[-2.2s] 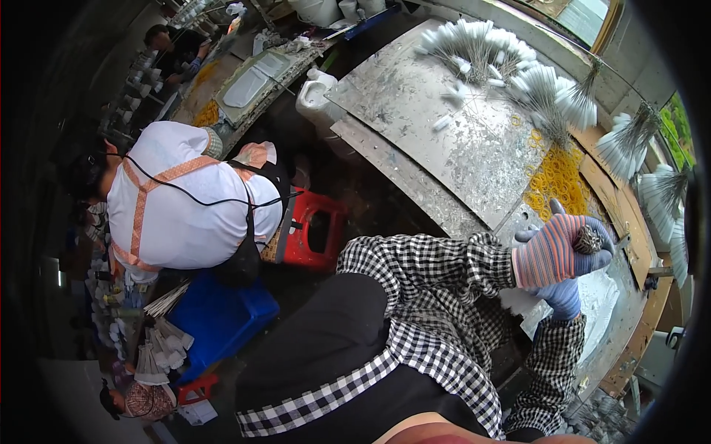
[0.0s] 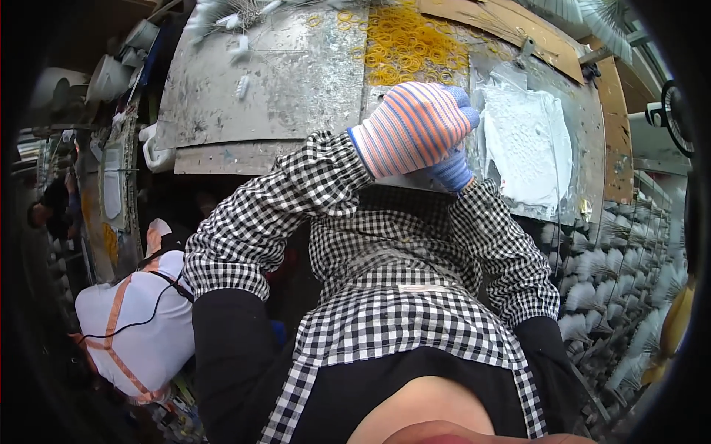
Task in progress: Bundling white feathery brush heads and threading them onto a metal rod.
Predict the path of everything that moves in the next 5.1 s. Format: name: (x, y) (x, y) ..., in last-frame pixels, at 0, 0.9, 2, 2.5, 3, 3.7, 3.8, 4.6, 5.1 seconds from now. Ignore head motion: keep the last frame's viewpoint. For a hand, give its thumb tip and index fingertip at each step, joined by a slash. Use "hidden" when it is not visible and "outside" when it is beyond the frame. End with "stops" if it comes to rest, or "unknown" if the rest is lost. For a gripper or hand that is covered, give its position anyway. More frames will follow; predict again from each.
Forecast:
bundle of white wire-stemmed brushes: (431, 166) (551, 157) (545, 164) (534, 159) (538, 161) (524, 160) (526, 158) (564, 171) (393, 87)
left hand: (454, 127)/(463, 117) (584, 140)/(587, 133) (590, 158)/(592, 155) (585, 123)/(583, 120) (591, 149)/(592, 149) (582, 149)/(584, 148) (586, 150)/(588, 150) (613, 179)/(646, 154) (442, 129)/(450, 118)
right hand: (398, 138)/(410, 111) (525, 137)/(533, 125) (531, 139)/(543, 127) (524, 136)/(535, 121) (524, 136)/(539, 122) (516, 142)/(530, 128) (517, 141)/(532, 128) (519, 119)/(538, 102) (450, 108)/(452, 78)

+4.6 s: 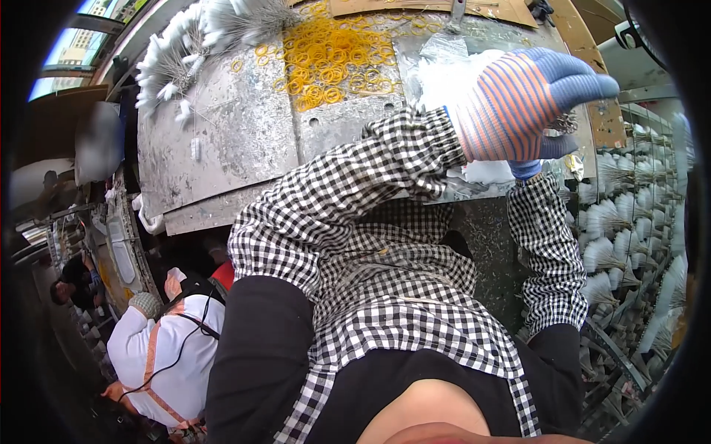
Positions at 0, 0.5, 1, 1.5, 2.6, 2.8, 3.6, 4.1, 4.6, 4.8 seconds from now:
bundle of white wire-stemmed brushes: (505, 139) (281, 133) (246, 162) (229, 157) (295, 237) (326, 228) (315, 245) (338, 146) (316, 159) (288, 163)
yellow rubber band: hidden hidden hidden (271, 157) (397, 190) (412, 194) hidden hidden hidden hidden
left hand: (563, 133)/(598, 84) (343, 151)/(347, 137) (304, 156)/(292, 135) (266, 143)/(249, 135) (373, 232)/(368, 219) (399, 252)/(383, 233) (366, 231)/(333, 195) (318, 169)/(348, 151) (308, 175)/(326, 157) (282, 185)/(299, 162)
right hand: (449, 93)/(464, 66) (351, 123)/(342, 92) (318, 71)/(321, 65) (297, 122)/(278, 143) (307, 233)/(279, 203) (334, 104)/(341, 114) (277, 270)/(223, 283) (355, 369)/(352, 362) (432, 386)/(452, 369) (431, 443)/outside

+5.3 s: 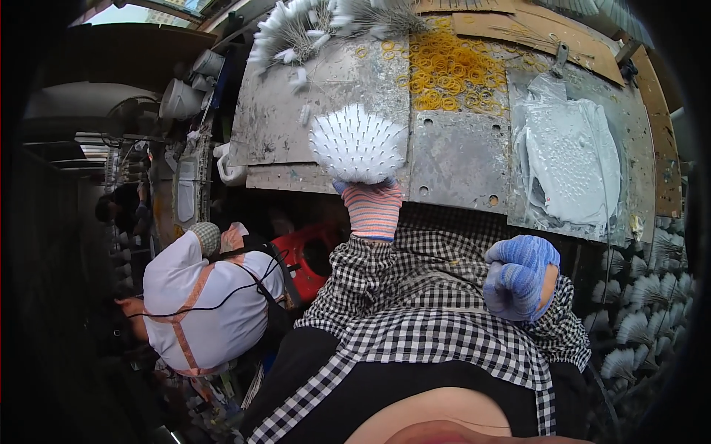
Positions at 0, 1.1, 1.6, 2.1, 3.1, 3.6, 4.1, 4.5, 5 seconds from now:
bundle of white wire-stemmed brushes: (357, 144) (458, 176) (513, 137) (574, 140) (545, 113) (539, 115) (540, 119) (542, 123) (544, 126)
yellow rubber band: hidden (426, 119) (524, 128) (600, 147) hidden hidden hidden hidden hidden
left hand: (332, 167)/(351, 144) (420, 123)/(453, 124) (543, 111)/(542, 104) (590, 141)/(602, 140) (582, 66)/(577, 61) (580, 64)/(572, 60) (575, 45)/(568, 38) (574, 46)/(571, 43) (589, 97)/(589, 68)
right hand: (487, 277)/(484, 265) (564, 196)/(566, 187) (530, 174)/(535, 164) (558, 150)/(561, 142) (579, 133)/(580, 126) (561, 128)/(569, 124) (547, 114)/(562, 105) (547, 117)/(555, 102) (559, 124)/(561, 118)

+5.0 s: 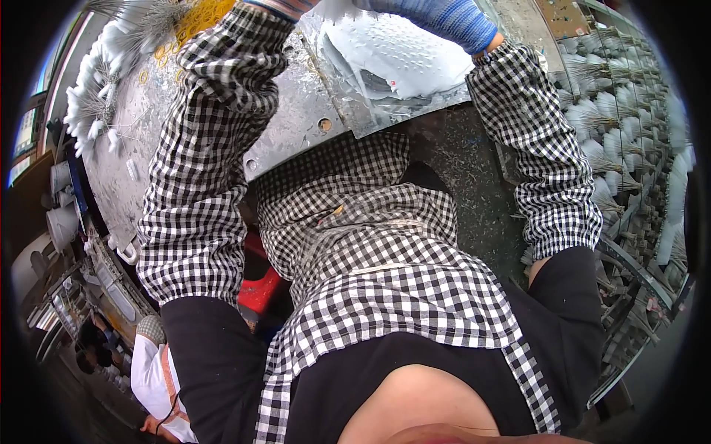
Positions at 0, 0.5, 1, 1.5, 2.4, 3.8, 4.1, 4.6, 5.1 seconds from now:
bundle of white wire-stemmed brushes: (339, 9) (382, 22) (369, 26) (358, 24) (337, 19) (244, 9) (212, 61) (257, 132) (273, 149)
yellow rubber band: hidden hidden hidden hidden hidden (131, 21) (141, 43) (167, 87) (192, 124)
left hand: outside (402, 1)/outside outside outside outside outside (197, 104)/(228, 71) (251, 144)/(267, 125) (208, 128)/(274, 96)
right hand: outside (370, 16)/outside (379, 14)/outside (383, 1)/outside outside (496, 16)/outside (487, 87)/(489, 74) (402, 115)/(397, 97) (419, 80)/(419, 60)

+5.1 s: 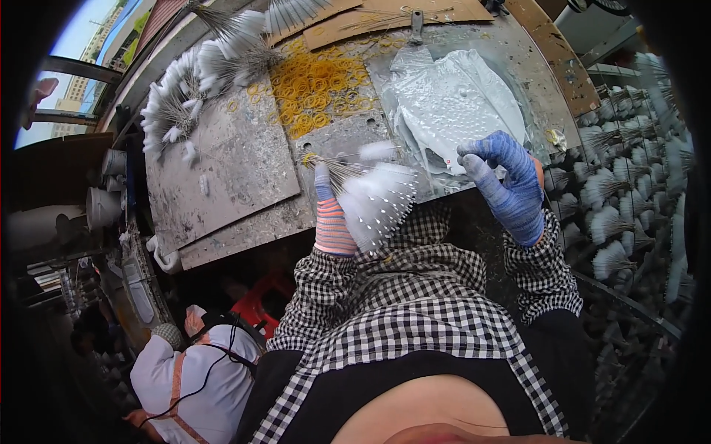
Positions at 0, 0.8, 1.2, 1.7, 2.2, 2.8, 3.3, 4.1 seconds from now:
bundle of white wire-stemmed brushes: (364, 194) (362, 172) (366, 143) (379, 114) (388, 110) (397, 109) (434, 117) (439, 112)
yellow rubber band: (308, 160) (317, 116) (329, 81) hidden hidden hidden hidden hidden
left hand: (322, 167)/(369, 157) (359, 147)/(369, 131) (375, 138)/(362, 100) (379, 102)/(375, 83) (389, 72)/(377, 45) (394, 66)/(393, 59) (453, 96)/(462, 84) (447, 101)/(461, 90)
right hand: (469, 163)/(470, 152) (383, 171)/(377, 143) (415, 156)/(410, 151) (414, 138)/(416, 126) (412, 134)/(418, 121) (418, 119)/(422, 109) (438, 111)/(439, 99) (435, 114)/(436, 97)

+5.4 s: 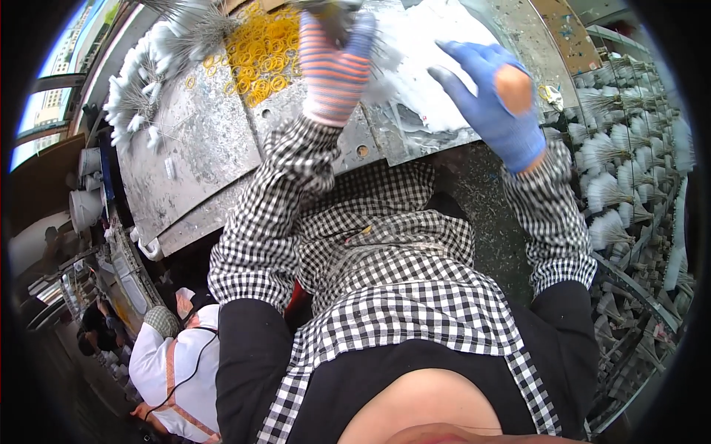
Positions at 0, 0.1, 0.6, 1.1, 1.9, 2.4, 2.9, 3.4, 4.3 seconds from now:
bundle of white wire-stemmed brushes: (355, 44) (314, 46) (280, 150) (262, 156) (242, 167) (251, 162) (263, 154) (241, 162) (393, 72)
yellow rubber band: hidden (212, 50) hidden hidden (200, 214) (180, 137) (205, 112) (183, 123) (422, 49)
left hand: (343, 26)/(339, 9) (246, 30)/(273, 12) (274, 173)/(290, 144) (259, 185)/(270, 167) (197, 195)/(215, 170) (232, 139)/(226, 120) (266, 149)/(257, 101) (243, 159)/(232, 100) (407, 63)/(425, 32)
right hand: (440, 70)/(446, 44) (498, 102)/(508, 80) (441, 168)/(441, 151) (404, 171)/(398, 155) (382, 186)/(376, 169) (289, 160)/(276, 121) (313, 152)/(291, 144) (297, 153)/(278, 144) (403, 93)/(394, 67)

